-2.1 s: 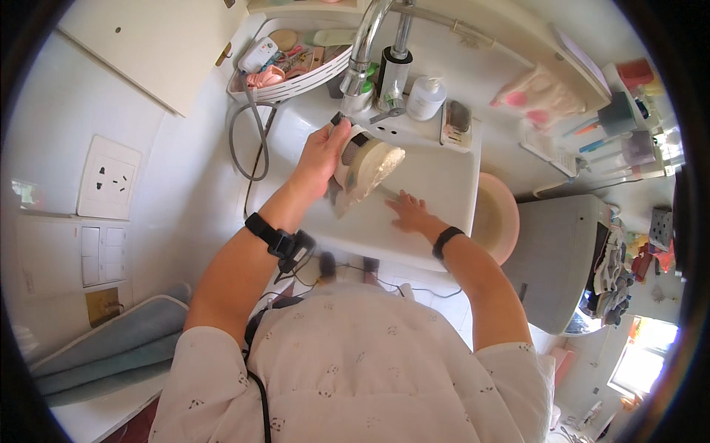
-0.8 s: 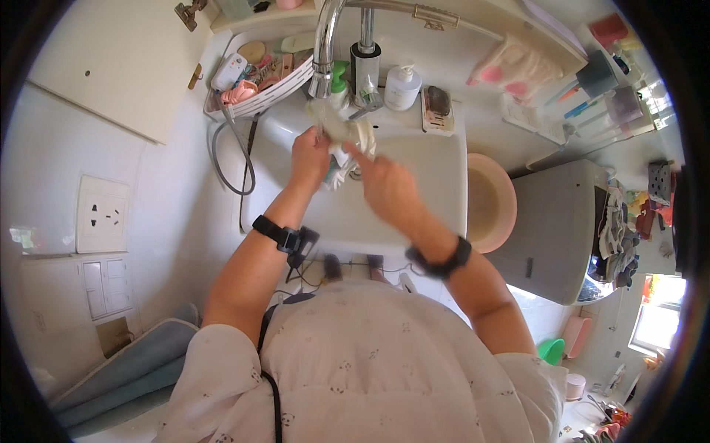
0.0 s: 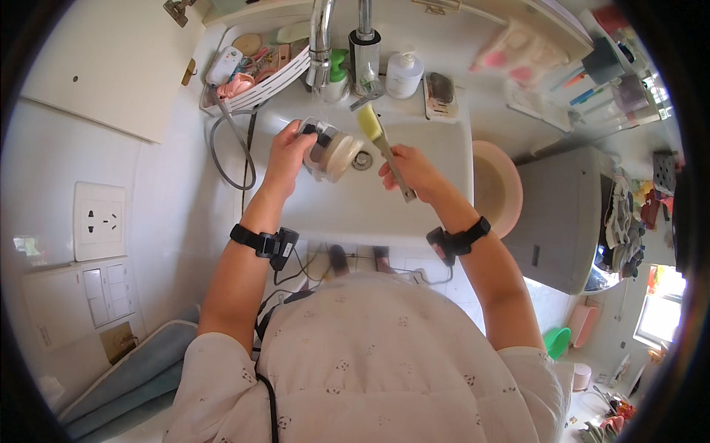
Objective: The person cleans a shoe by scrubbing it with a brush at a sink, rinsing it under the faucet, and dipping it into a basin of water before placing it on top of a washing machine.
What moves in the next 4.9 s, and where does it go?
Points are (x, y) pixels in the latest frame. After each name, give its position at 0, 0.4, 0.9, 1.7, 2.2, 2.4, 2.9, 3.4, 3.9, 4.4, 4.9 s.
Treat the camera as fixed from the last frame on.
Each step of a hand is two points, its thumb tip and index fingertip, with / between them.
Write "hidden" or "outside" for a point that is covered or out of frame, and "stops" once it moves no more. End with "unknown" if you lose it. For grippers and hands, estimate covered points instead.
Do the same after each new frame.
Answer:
white and grey sneaker: (331, 152) (332, 154) (341, 147) (406, 140) (396, 127) (393, 122) (378, 135) (329, 139) (306, 147) (306, 138) (326, 128)
long-handled scrub brush: (384, 150) (371, 182) (355, 167) stops
left hand: (312, 133)/(317, 132) (328, 118)/(325, 129) (304, 112)/(308, 121) (328, 106)/(328, 110) (299, 109)/(311, 118) (314, 123)/(318, 117) (319, 126)/(308, 127) (309, 125)/(303, 126) (264, 123)/(272, 129) (264, 123)/(276, 133) (284, 116)/(292, 129)
right hand: (392, 159)/(382, 157) (377, 179)/(377, 182) (391, 137)/(378, 138) (411, 171)/(422, 151) (421, 153)/(428, 133) (432, 145)/(436, 125) (428, 138)/(416, 132) (362, 127)/(381, 113) (321, 115)/(319, 116) (318, 153)/(317, 127) (342, 134)/(348, 120)

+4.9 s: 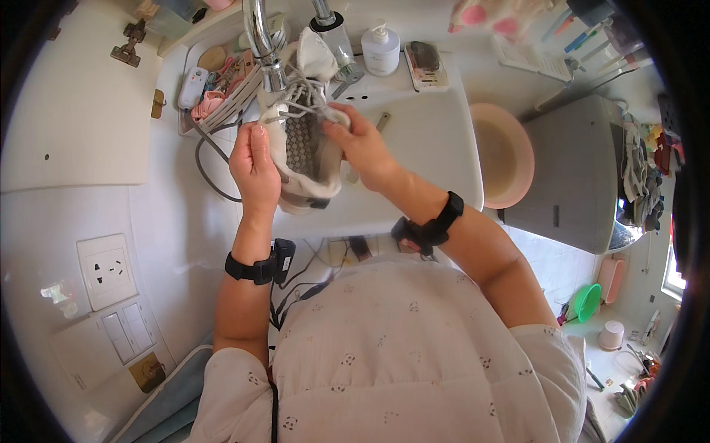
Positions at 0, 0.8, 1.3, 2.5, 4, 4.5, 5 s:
white and grey sneaker: (304, 127) (302, 170) (306, 169) (340, 160) (317, 136) (289, 138) (284, 144)
long-handled scrub brush: (379, 127) (379, 127) (379, 127) hidden (379, 169) (401, 167) (383, 161)
left hand: (255, 127)/(269, 137) (274, 149)/(306, 138) (278, 151)/(311, 139) (295, 137)/(328, 121) (330, 133)/(294, 109) (318, 154)/(275, 120) (306, 176)/(254, 137)
right hand: (322, 129)/(327, 112) (338, 127)/(336, 155) (386, 166)/(370, 145) (375, 145)/(364, 135) (413, 179)/(402, 171) (433, 176)/(426, 170) (350, 99)/(346, 95)

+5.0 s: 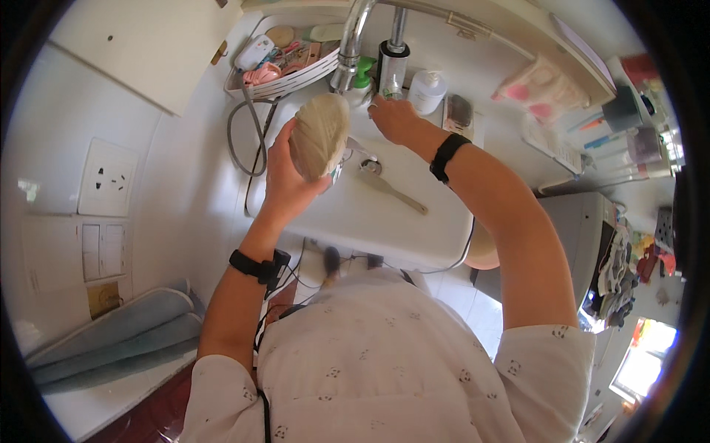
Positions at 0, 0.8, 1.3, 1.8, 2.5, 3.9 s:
white and grey sneaker: (321, 138) (314, 159) (364, 205) (385, 203) (576, 247) (619, 262)
chrome faucet lever: (380, 104) (371, 109) (397, 121) (397, 121) hidden hidden
left hand: (325, 175)/(294, 122) (326, 190)/(282, 148) (317, 202)/(350, 163) (351, 186)/(392, 156) (524, 181)/(514, 152) (493, 264)/(492, 255)
right hand: (384, 124)/(381, 119) (372, 115)/(375, 110) (401, 186)/(400, 167) (478, 287)/(482, 273) (539, 294)/(566, 264) (581, 314)/(595, 307)

